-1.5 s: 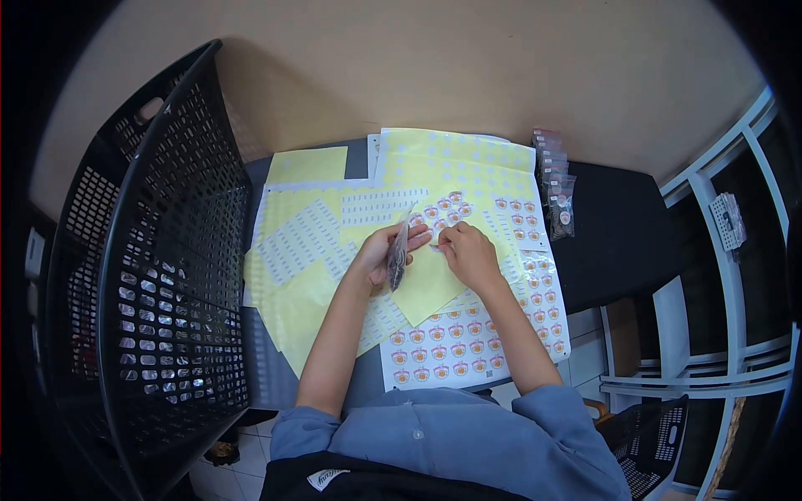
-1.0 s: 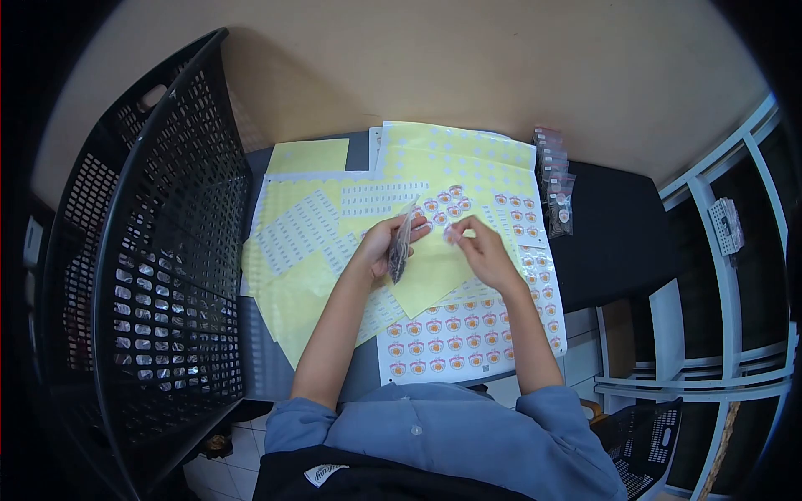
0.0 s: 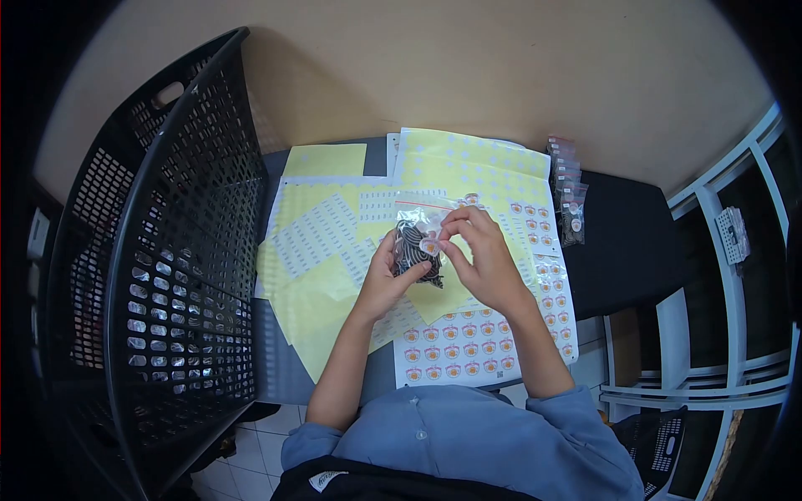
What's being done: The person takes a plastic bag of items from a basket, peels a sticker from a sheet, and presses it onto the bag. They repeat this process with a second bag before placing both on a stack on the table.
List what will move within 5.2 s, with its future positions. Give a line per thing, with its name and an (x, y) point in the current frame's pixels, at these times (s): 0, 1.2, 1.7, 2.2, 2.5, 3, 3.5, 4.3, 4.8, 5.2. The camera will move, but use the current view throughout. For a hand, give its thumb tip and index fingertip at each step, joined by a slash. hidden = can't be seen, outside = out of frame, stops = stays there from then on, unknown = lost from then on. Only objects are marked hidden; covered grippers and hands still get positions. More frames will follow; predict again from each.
clear zip bag of dark striped items: (421, 243) (423, 245) (425, 247) (408, 239) (411, 240) (426, 249) (399, 236) (314, 233) (322, 237) (326, 232)
round pink and orange logo sticker: (430, 247) (423, 253) (427, 255) (413, 248) (416, 250) (430, 257) (404, 248) (311, 235) (320, 239) (328, 234)
left hand: (428, 264)/(419, 230) (423, 258)/(418, 226) (423, 264)/(418, 229) (402, 242)/(407, 226) (406, 243)/(410, 227) (421, 251)/(426, 238) (391, 239)/(395, 227) (293, 230)/(309, 224) (305, 231)/(320, 226) (323, 231)/(322, 216)
right hand: (448, 245)/(450, 239) (435, 250)/(455, 212) (436, 242)/(456, 208) (423, 268)/(454, 213) (427, 261)/(456, 213) (464, 239)/(480, 212) (465, 240)/(473, 243) (355, 312)/(353, 289) (361, 310)/(358, 293) (364, 296)/(365, 290)

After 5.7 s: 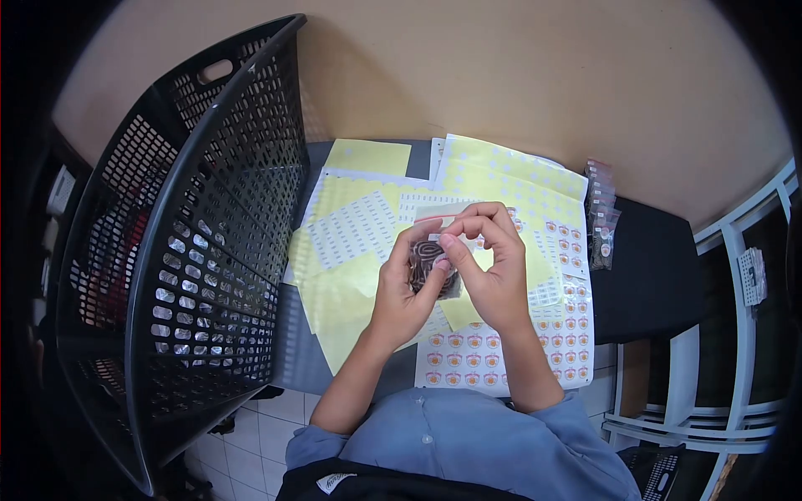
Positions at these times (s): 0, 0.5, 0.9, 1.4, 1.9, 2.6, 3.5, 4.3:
clear zip bag of dark striped items: (436, 252) (460, 261) (472, 265) (473, 263) (470, 257) (491, 261) (606, 255) (607, 247)
small white rectangular label: (447, 223) (450, 242) (454, 244) (452, 245) hidden hidden (599, 242) (600, 234)
left hand: (444, 261)/(436, 222) (469, 276)/(461, 229) (451, 262)/(466, 238) (446, 252)/(466, 237) (446, 247)/(469, 235) (465, 238)/(483, 236) (488, 260)/(490, 249) (472, 262)/(480, 253)
right hand: (445, 240)/(451, 236) (461, 246)/(466, 239) (464, 249)/(474, 244) (464, 249)/(472, 246) (458, 247)/(471, 238) (492, 270)/(532, 223) (602, 273)/(616, 261) (599, 269)/(623, 246)

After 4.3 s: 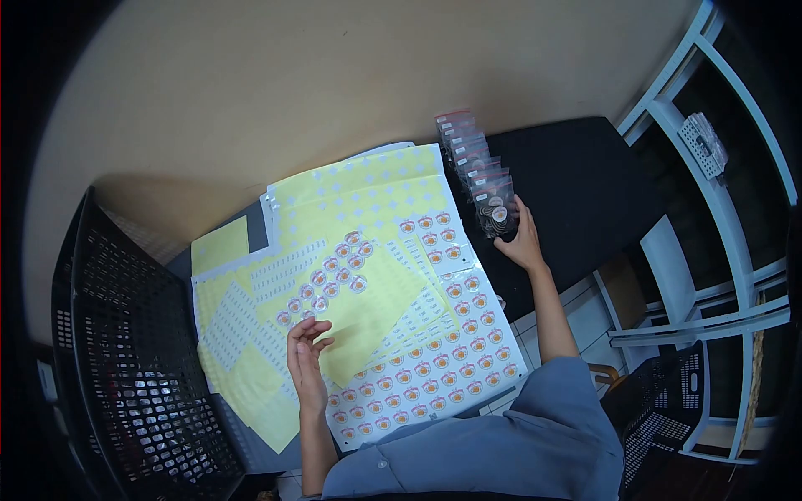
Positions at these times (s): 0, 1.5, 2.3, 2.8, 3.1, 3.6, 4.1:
clear zip bag of dark striped items: hidden hidden (158, 393) hidden (153, 416) (253, 419) (276, 424)
left hand: (298, 341)/(312, 319) outside outside outside outside/(273, 489) (279, 426)/(261, 404) (243, 414)/(238, 401)
right hand: (497, 237)/(516, 196) (84, 438)/(81, 438) (144, 388)/(144, 382) unknown

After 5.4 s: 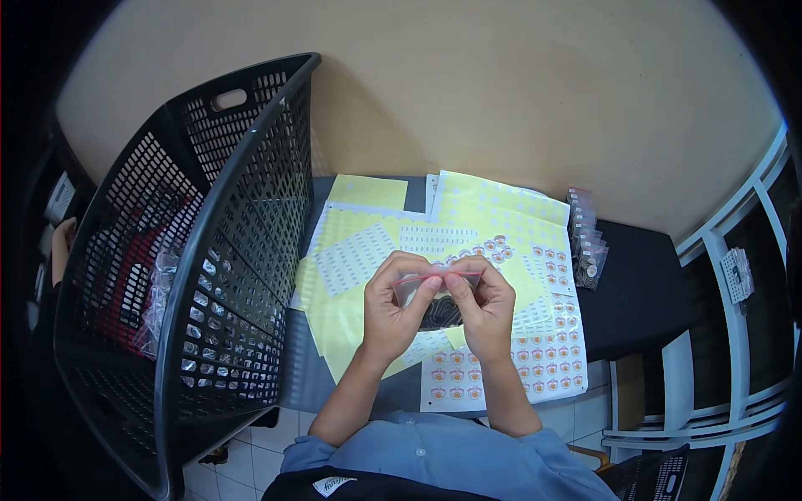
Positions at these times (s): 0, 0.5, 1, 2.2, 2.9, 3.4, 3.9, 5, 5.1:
clear zip bag of dark striped items: (439, 302) (441, 287) (435, 282) (441, 300) (449, 314) (451, 303) (450, 279) (433, 304) (437, 301)
left hand: (436, 281)/(433, 273) (439, 269)/(438, 258) (432, 260)/(433, 255) (416, 283)/(413, 281) (442, 302)/(436, 293) (439, 287)/(436, 282) (433, 266)/(430, 264) (403, 282)/(419, 282) (407, 281)/(424, 280)
right hand: (448, 278)/(447, 273) (449, 266)/(449, 261) (443, 259)/(442, 257) (478, 275)/(458, 273) (454, 298)/(480, 259) (454, 288)/(477, 253) (458, 265)/(480, 232) (465, 286)/(476, 247) (471, 286)/(481, 246)

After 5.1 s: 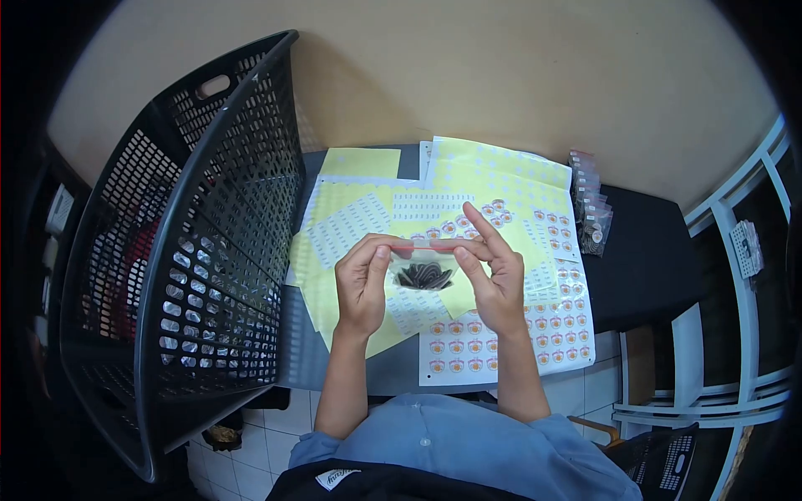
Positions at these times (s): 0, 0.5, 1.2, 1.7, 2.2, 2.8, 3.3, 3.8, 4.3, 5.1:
clear zip bag of dark striped items: (422, 266) (413, 221) (462, 221) (477, 225) (491, 214) (421, 230) (412, 230) (415, 230) (404, 241) (354, 233)
round pink and orange logo sticker: hidden (447, 248) (500, 238) (522, 196) (542, 189) (421, 233) (411, 234) (415, 233) (405, 246) (355, 237)
left hand: (389, 246)/(408, 244) (402, 209)/(419, 207) (459, 202)/(477, 217) (470, 205)/(488, 220) (483, 227)/(483, 203) (418, 250)/(415, 222) (412, 251)/(408, 224) (415, 253)/(410, 226) (401, 256)/(394, 234) (347, 226)/(347, 221)
right hand: (458, 248)/(468, 204) (527, 207)/(524, 189) (500, 240)/(501, 237) (512, 228)/(522, 210) (503, 234)/(539, 200) (437, 234)/(442, 231) (425, 235)/(431, 233) (423, 238)/(432, 233) (410, 244)/(440, 211) (371, 260)/(394, 202)

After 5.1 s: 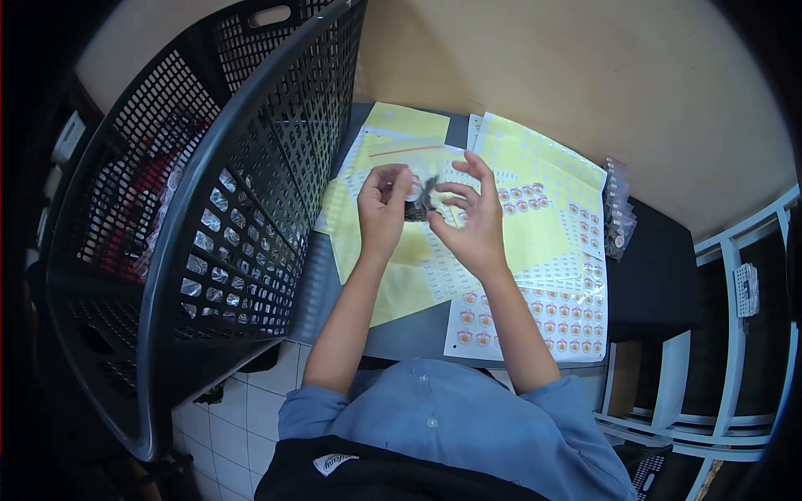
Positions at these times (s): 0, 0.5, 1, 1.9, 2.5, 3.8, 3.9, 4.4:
clear zip bag of dark striped items: (412, 184) (403, 188) (413, 193) (419, 196) (431, 204) (440, 207) (454, 212) (566, 242)
round pink and orange logo sticker: (411, 189) (399, 180) (407, 187) (418, 196) (428, 208) hidden hidden hidden
small white rectangular label: hidden hidden hidden (431, 259) (470, 178) (425, 189) hidden hidden
left hand: (408, 176)/(406, 171) (400, 185)/(409, 180) (412, 193)/(414, 182) (421, 198)/(418, 181) (436, 208)/(427, 186) (456, 222)/(446, 191) (465, 227)/(457, 195) (567, 262)/(575, 224)
right hand: (432, 213)/(468, 159) (430, 267)/(439, 242) (431, 264)/(434, 251) (432, 263)/(435, 256) (452, 210)/(472, 188) (439, 195)/(448, 191) (452, 196)/(480, 186) (565, 223)/(611, 210)

